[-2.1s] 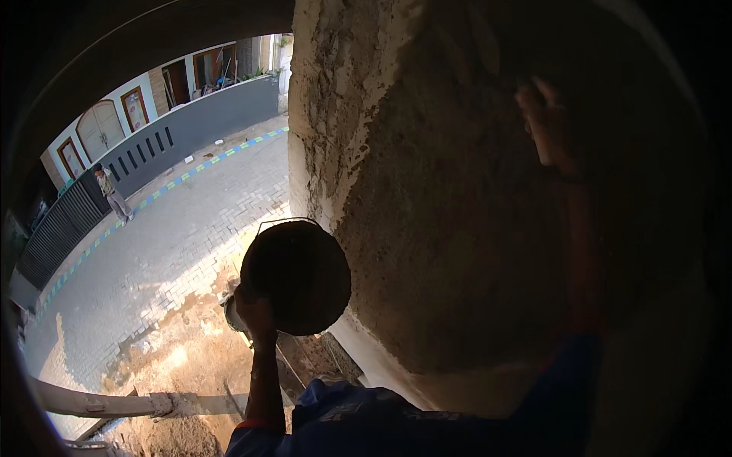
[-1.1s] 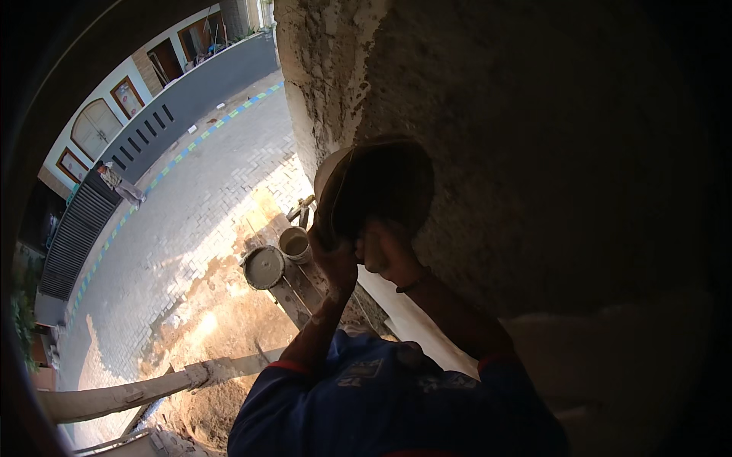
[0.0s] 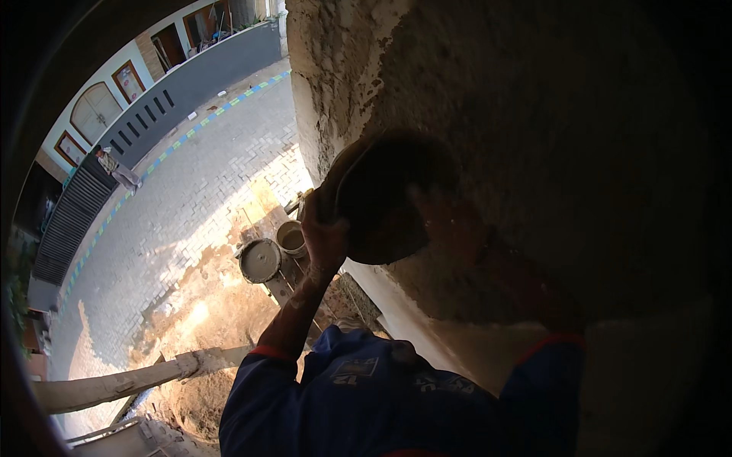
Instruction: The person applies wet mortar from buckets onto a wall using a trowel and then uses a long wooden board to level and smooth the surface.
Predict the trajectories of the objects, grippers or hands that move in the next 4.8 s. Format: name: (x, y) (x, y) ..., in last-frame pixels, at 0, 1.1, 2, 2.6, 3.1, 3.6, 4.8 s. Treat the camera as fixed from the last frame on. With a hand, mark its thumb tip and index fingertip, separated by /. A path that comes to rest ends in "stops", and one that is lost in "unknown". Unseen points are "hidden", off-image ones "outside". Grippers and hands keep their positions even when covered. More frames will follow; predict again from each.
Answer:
black mortar bucket: (389, 197) (392, 196) (392, 181) (383, 196) (373, 184) (365, 194) (325, 228)
wooden-handled trowel: (406, 197) (412, 215) (442, 179) (395, 228) (426, 208) (387, 240) (563, 25)
left hand: (338, 216)/(328, 190) (350, 207)/(338, 177) (350, 204)/(340, 172) (353, 203)/(346, 173) (346, 185)/(346, 150) (331, 175)/(325, 164) (287, 246)/(278, 232)
right hand: (427, 211)/(418, 190) (434, 226)/(430, 206) (461, 205)/(463, 187) (402, 237)/(395, 235) (451, 221)/(443, 206) (398, 252)/(391, 255) (607, 66)/(605, 45)

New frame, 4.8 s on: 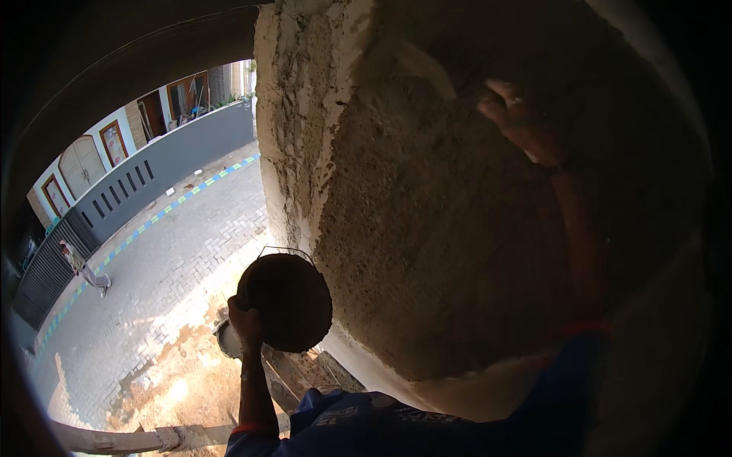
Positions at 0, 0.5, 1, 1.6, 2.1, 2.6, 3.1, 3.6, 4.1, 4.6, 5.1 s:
black mortar bucket: (285, 302) (316, 324) (364, 354) (361, 364) (295, 363) (284, 377) (278, 360) stops
wooden-handled trowel: (446, 88) (455, 338) (422, 387) (414, 411) (431, 435) (443, 453) (400, 399) (324, 364) (258, 345) (243, 343) (243, 343)
left hand: (252, 317)/(243, 305) (285, 344)/(275, 339) (333, 360)/(328, 351) (336, 367)/(326, 362) (278, 370)/(268, 372) (268, 385)/(262, 392) (270, 375)/(269, 377) (267, 386)/(269, 389) (276, 402)/(268, 399) (268, 403)/(259, 401) (324, 377)/(320, 369)
right hand: (484, 109)/(488, 89) (473, 352)/(472, 334) (438, 403)/(439, 392) (431, 418)/(428, 421) (446, 440)/(444, 443) (448, 451)/(451, 455) (409, 398)/(409, 401) (336, 366)/(330, 357) (272, 343)/(265, 342) (324, 354)/(324, 354) (393, 430)/(393, 435)

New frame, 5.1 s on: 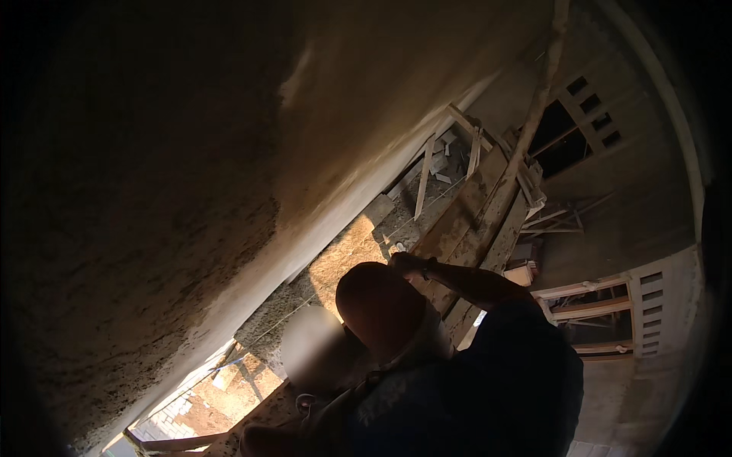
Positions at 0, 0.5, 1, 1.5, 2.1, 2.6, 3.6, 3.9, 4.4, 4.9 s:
long wooden leveling board: (533, 120) (533, 120) (549, 148) (539, 164) (373, 231) (322, 255) (251, 276) (231, 295) (217, 296) (217, 289)
left hand: (265, 390)/(252, 392) (267, 359)/(257, 356) (253, 401)/(247, 401) outside (356, 295)/(319, 286) (253, 315)/(266, 316) (222, 310)/(234, 313) (194, 332)/(207, 336) (179, 339)/(192, 341) (179, 331)/(191, 333)
right hand: (387, 274)/(396, 276) (549, 100)/(575, 96) (562, 118)/(566, 105) (617, 116)/(604, 93) (442, 174)/(427, 163) (394, 190)/(384, 184) (298, 229)/(289, 231) (277, 247)/(266, 247) (270, 247)/(258, 248) (288, 224)/(272, 224)

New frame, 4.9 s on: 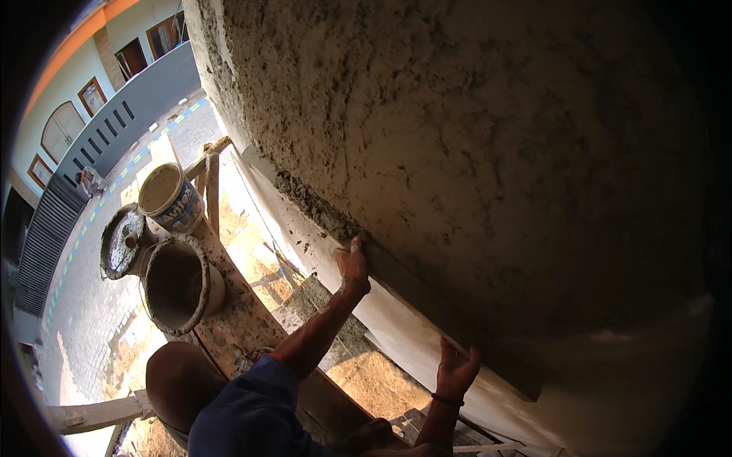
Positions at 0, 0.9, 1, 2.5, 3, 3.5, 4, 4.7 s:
long wooden leveling board: (395, 278) (422, 288) (415, 283) (168, 282) (422, 300) (380, 331) (379, 296) (362, 278)
left hand: (355, 238)/(350, 249) (425, 276)/(410, 272) (423, 291)/(405, 291) (129, 378)/(263, 213) (438, 312)/(429, 300) (363, 307)/(364, 307) (356, 274)/(360, 286) (349, 253)/(348, 264)
right hand: (477, 347)/(472, 331) (556, 395)/(556, 374) (574, 399)/(574, 378) unknown

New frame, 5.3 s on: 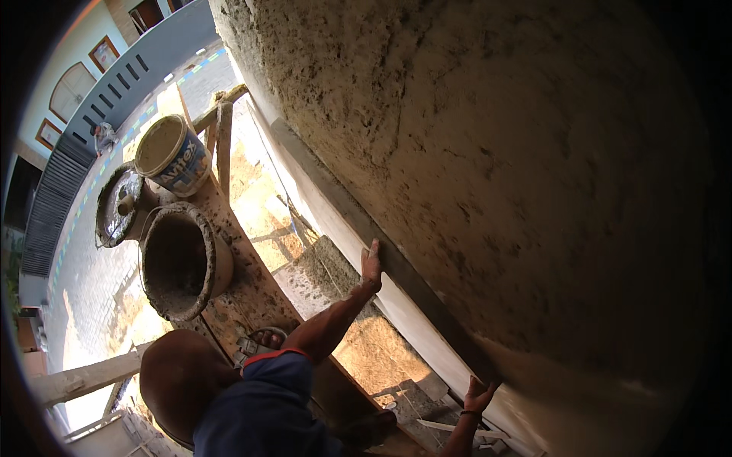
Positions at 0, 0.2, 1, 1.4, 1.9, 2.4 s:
long wooden leveling board: (389, 258) (379, 249) (388, 253) (381, 221) (389, 248) (372, 207)
left hand: (369, 238)/(373, 245) (344, 211)/(347, 221) (356, 217)/(355, 233) (338, 167)/(342, 187) (362, 206)/(360, 224) (318, 137)/(328, 161)
right hand: (491, 380)/(494, 372) (492, 374)/(491, 364) (498, 378)/(496, 369) (502, 371)/(499, 361) (511, 385)/(507, 376) (501, 361)/(499, 350)

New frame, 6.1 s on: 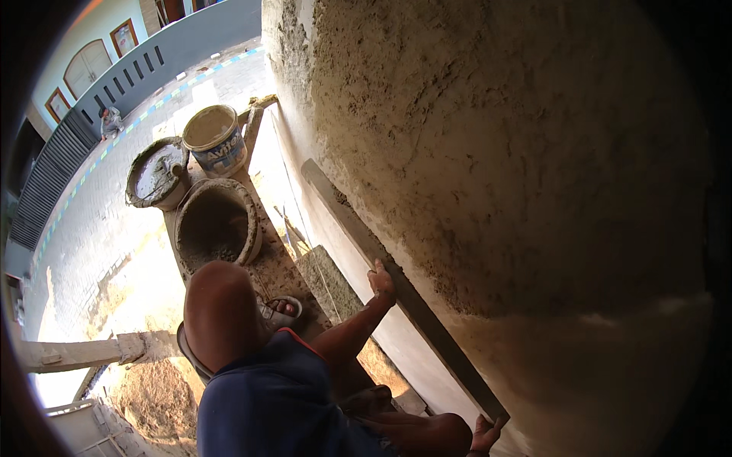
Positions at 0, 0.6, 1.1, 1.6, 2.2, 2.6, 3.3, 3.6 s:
long wooden leveling board: (403, 291) (395, 264) (390, 194) (414, 240) (403, 191) (408, 204) (404, 226) (392, 177)
left hand: (379, 259)/(380, 270) (377, 233)/(378, 245) (357, 133)/(358, 155) (395, 205)/(387, 220) (379, 140)/(373, 156) (387, 161)/(380, 177) (381, 189)/(375, 201) (374, 135)/(364, 150)
right hand: (500, 418)/(503, 411) (488, 381)/(487, 373) (500, 346)/(493, 338) (508, 380)/(508, 372) (516, 363)/(510, 356) (495, 370)/(513, 372) (480, 372)/(499, 364) (477, 355)/(496, 348)

